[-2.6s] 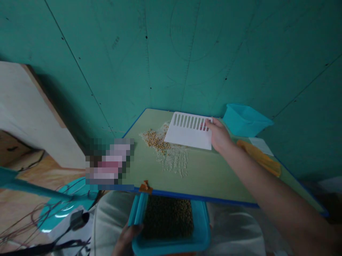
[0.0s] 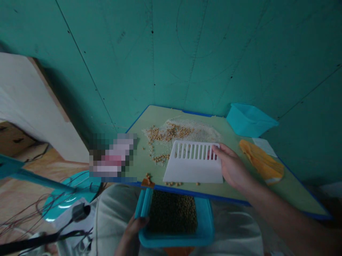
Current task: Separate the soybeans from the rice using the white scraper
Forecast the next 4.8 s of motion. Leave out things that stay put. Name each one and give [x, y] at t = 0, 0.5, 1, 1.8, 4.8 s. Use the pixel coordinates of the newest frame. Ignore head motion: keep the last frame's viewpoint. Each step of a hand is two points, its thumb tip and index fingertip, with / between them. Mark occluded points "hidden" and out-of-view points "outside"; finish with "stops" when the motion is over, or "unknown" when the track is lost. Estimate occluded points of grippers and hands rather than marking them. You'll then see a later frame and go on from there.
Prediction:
white slotted scraper: [194, 162] [195, 167] [196, 170] [214, 168] [157, 152]
teal plastic tub of beans: [175, 217] [183, 216] [190, 214] [204, 219] hidden
pile of soybeans mixed with rice: [170, 137] [171, 137] [173, 137] [174, 136] [154, 130]
left hand: [144, 215]/[149, 209] [154, 211]/[160, 201] [162, 207]/[166, 195] [176, 212]/[179, 198] unknown
right hand: [212, 146]/[214, 151] [215, 150]/[215, 155] [218, 153]/[215, 155] [238, 155]/[238, 157] [171, 134]/[172, 134]

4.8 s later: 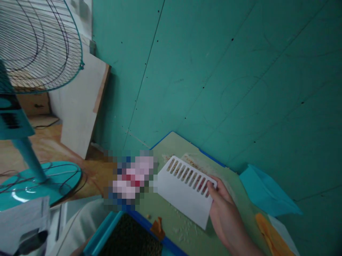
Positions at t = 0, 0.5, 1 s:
white slotted scraper: [185, 191] [182, 212] [203, 198]
teal plastic tub of beans: hidden [124, 249] [132, 255]
pile of soybeans mixed with rice: [183, 162] [189, 172] [177, 172]
right hand: [209, 180]/[206, 178] [212, 197]/[206, 192] [229, 190]/[224, 186]

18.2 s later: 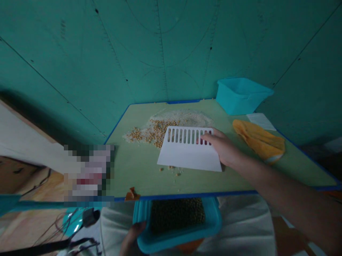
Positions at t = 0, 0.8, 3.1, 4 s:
white slotted scraper: [190, 149] [185, 164] [212, 142] [209, 147]
teal plastic tub of beans: [177, 221] [178, 220] [191, 223] [189, 222]
left hand: [147, 218]/[152, 206] [148, 217]/[155, 205] [156, 222]/[158, 220] [158, 221]/[163, 210]
right hand: [200, 137]/[201, 136] [194, 147]/[195, 145] [221, 128]/[222, 123] [218, 134]/[221, 128]

